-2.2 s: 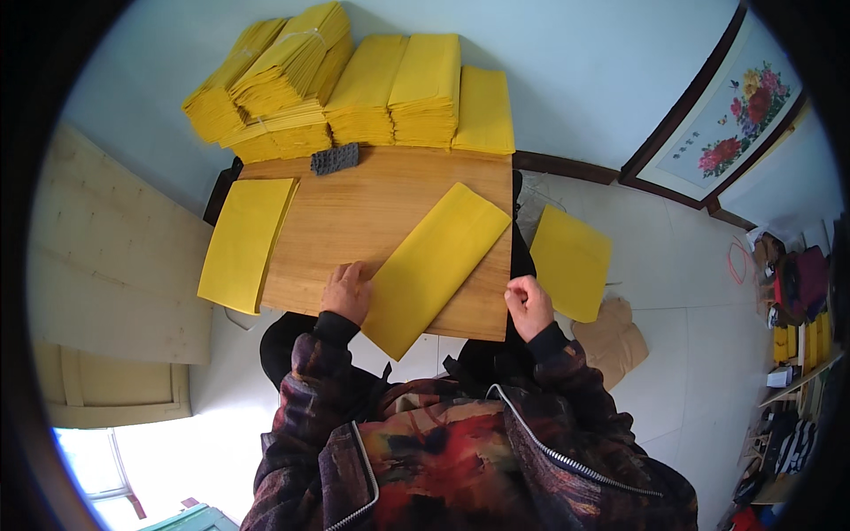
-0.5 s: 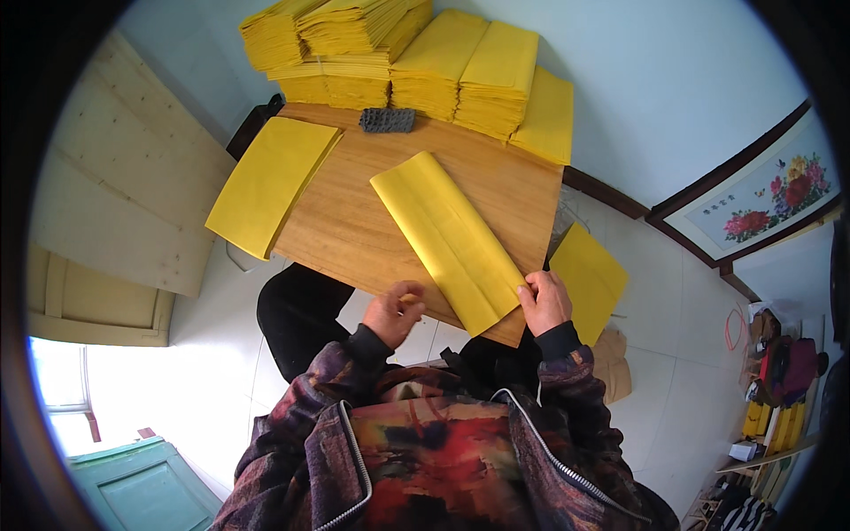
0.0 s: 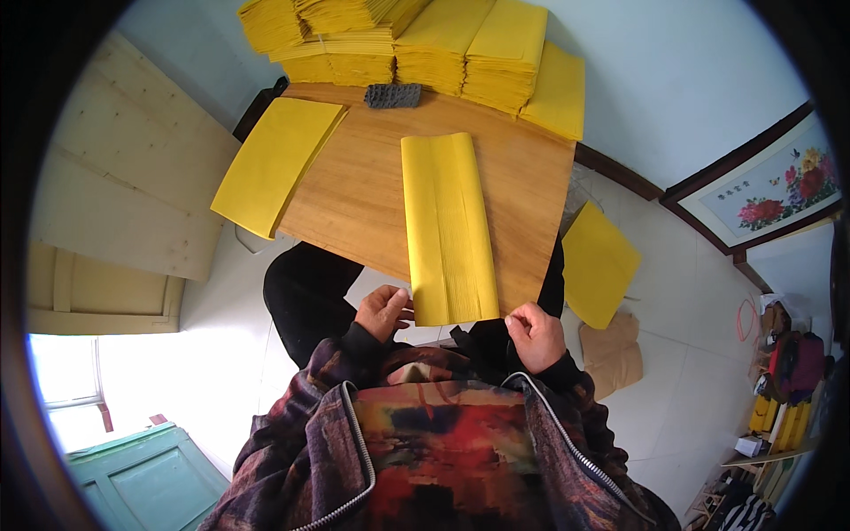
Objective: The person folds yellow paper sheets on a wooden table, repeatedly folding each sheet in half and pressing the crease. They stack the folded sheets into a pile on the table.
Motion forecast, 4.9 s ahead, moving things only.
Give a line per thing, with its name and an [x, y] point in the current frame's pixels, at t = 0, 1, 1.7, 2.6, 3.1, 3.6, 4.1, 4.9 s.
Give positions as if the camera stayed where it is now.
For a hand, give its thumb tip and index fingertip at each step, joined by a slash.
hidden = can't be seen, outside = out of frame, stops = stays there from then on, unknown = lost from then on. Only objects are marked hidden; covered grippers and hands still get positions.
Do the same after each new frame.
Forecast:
left hand: [405, 289]/[408, 298] [422, 226]/[414, 187] [435, 236]/[433, 199] [470, 313]/[469, 259] [468, 316]/[470, 265] [464, 313]/[467, 265] [464, 308]/[466, 259] [437, 172]/[443, 166]
right hand: [507, 319]/[514, 320] [471, 233]/[472, 205] [458, 235]/[461, 205] [421, 214]/[405, 186] [412, 190]/[405, 158] [428, 196]/[430, 156] [437, 186]/[438, 151] [450, 216]/[445, 184]

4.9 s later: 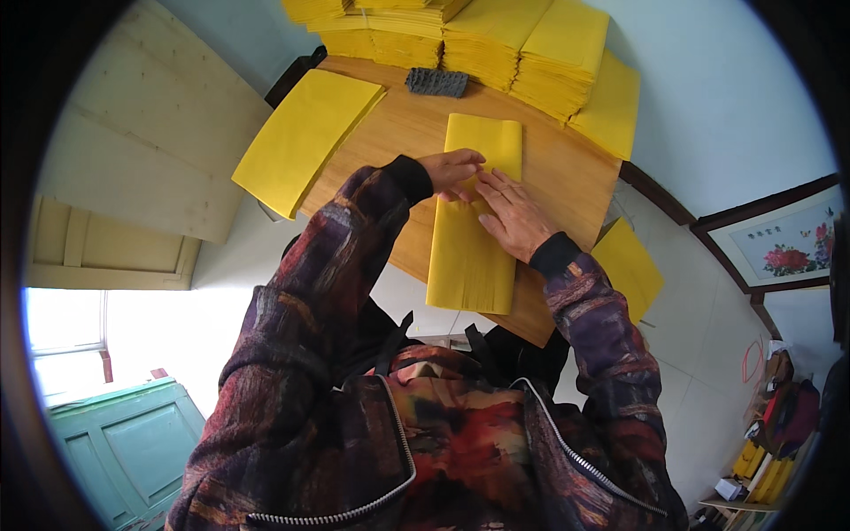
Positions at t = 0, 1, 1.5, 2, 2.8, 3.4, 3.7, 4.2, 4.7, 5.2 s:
folded yellow paper: [475, 216] [476, 212] [475, 205] [478, 216] [476, 223] [465, 241] [466, 245] [540, 235] [642, 126] [625, 100]
left hand: [474, 171]/[481, 164] [503, 191]/[519, 165] [504, 192]/[520, 165] [499, 180]/[515, 149] [441, 283]/[443, 295] [427, 303]/[433, 299] [429, 307]/[437, 295] [468, 305]/[478, 272] [600, 164]/[601, 145] [601, 130]/[592, 121]
right hand: [482, 219]/[482, 184] [488, 322]/[486, 263] [445, 330]/[427, 275] [507, 303]/[513, 281] [506, 291]/[521, 299] [496, 320]/[510, 314] [478, 322]/[498, 290] [519, 315]/[531, 293] [635, 181]/[637, 170] [625, 145]/[625, 136]

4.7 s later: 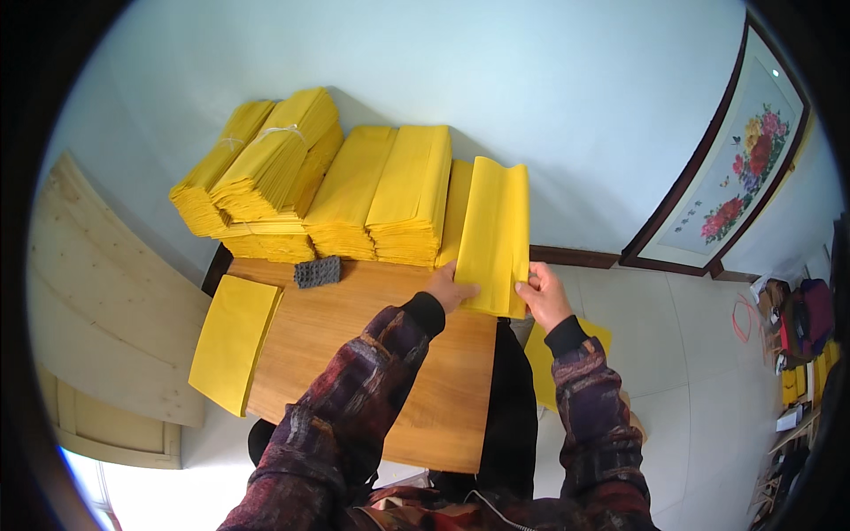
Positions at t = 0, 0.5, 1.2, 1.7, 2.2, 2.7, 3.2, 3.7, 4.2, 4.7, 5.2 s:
folded yellow paper: [494, 239] [479, 215] [476, 215] [474, 217] [473, 215] [472, 214] [450, 198] stops
left hand: [478, 288]/[476, 266] [473, 251]/[464, 244] [459, 266]/[448, 256] [448, 266]/[433, 264] [446, 266]/[434, 266] [449, 265]/[435, 269] [441, 292]/[429, 294] [308, 414]/[309, 416] [245, 415]/[249, 407] [246, 402]/[253, 401] [248, 393]/[242, 383]
right hand: [517, 285]/[517, 272] [503, 250]/[502, 240] [497, 248]/[501, 244] [493, 248]/[504, 245] [496, 243]/[504, 246] [499, 247]/[503, 248] [513, 271]/[513, 275] [391, 431]/[389, 419] [299, 412]/[294, 407] [260, 410]/[247, 391] [268, 407]/[248, 394]

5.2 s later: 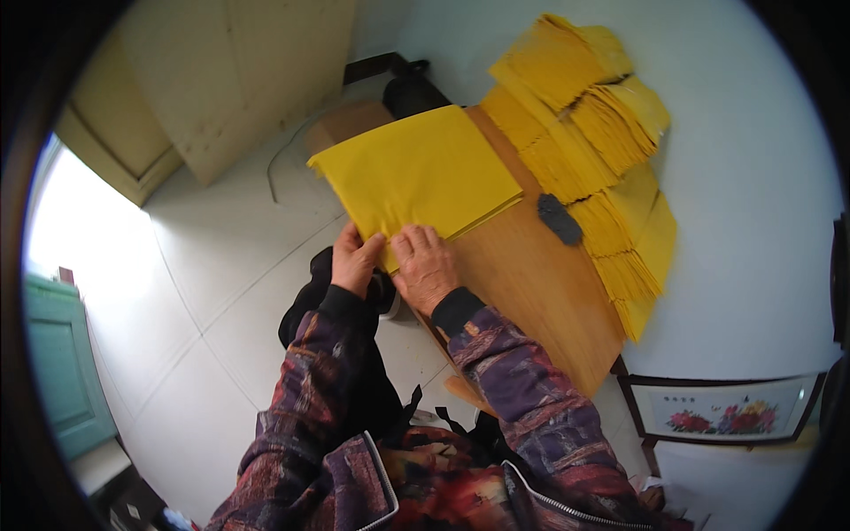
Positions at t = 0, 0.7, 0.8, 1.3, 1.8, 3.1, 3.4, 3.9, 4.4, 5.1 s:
stack of flat yellow paper sheets: [418, 179] [427, 193] [431, 191] [429, 201] [425, 197] [422, 185] [421, 189] stops
left hand: [380, 234]/[379, 217] [369, 251]/[351, 217] [363, 248]/[371, 229] [375, 253]/[387, 259] [384, 250]/[403, 249] [396, 252]/[406, 256] stops
right hand: [398, 271]/[397, 242] [404, 286]/[407, 284] [403, 289]/[408, 286] [553, 238]/[559, 224] [507, 283]/[509, 279] [431, 280]/[433, 248] [430, 286]/[434, 258] [436, 281]/[441, 276] [434, 279]/[438, 255] [431, 282]/[442, 278]

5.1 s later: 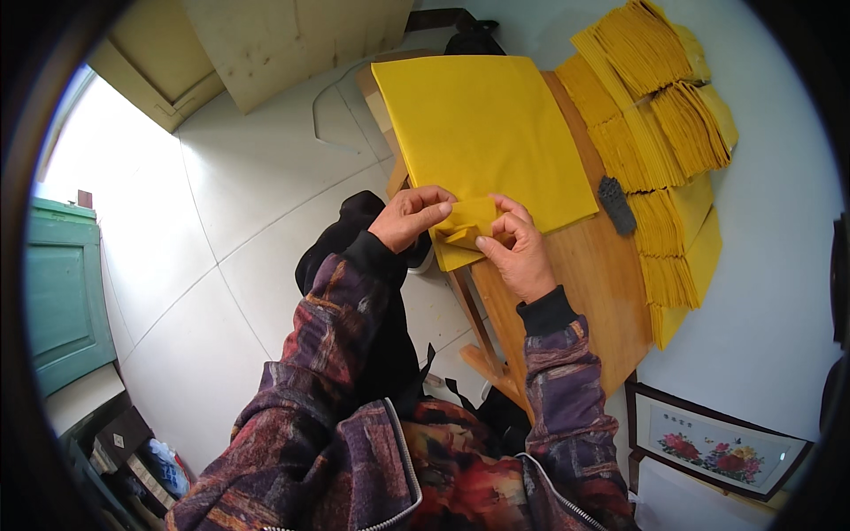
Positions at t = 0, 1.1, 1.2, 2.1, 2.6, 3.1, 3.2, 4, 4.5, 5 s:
right hand: [479, 243]/[492, 240] [476, 249]/[481, 245] [478, 249]/[484, 245] [599, 225]/[608, 218] [478, 272]/[486, 259] [482, 254]/[483, 244] [481, 252]/[484, 245] [481, 248]/[488, 224] [480, 255]/[479, 241] [479, 244]/[487, 239]

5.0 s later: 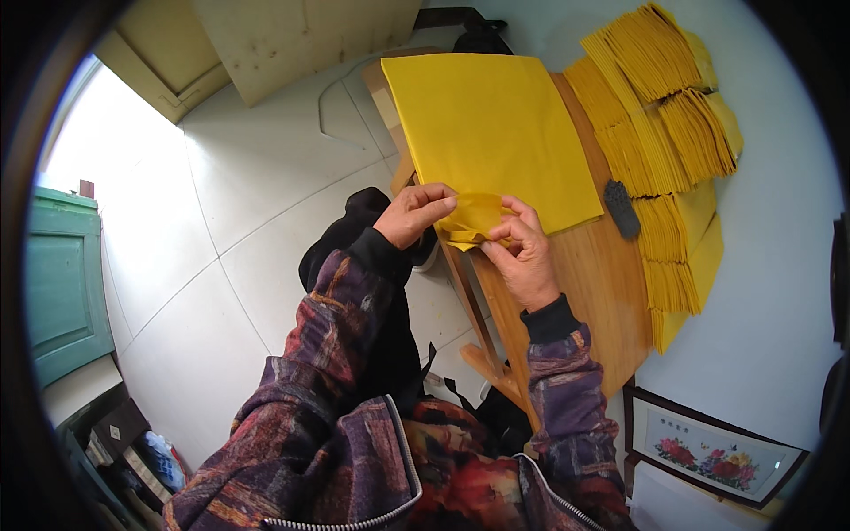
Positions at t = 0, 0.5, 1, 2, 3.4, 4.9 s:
right hand: [485, 244]/[492, 239] [486, 246]/[499, 224] [482, 249]/[489, 245] [479, 250]/[487, 247] [480, 246]/[494, 245] [530, 235]/[538, 223]

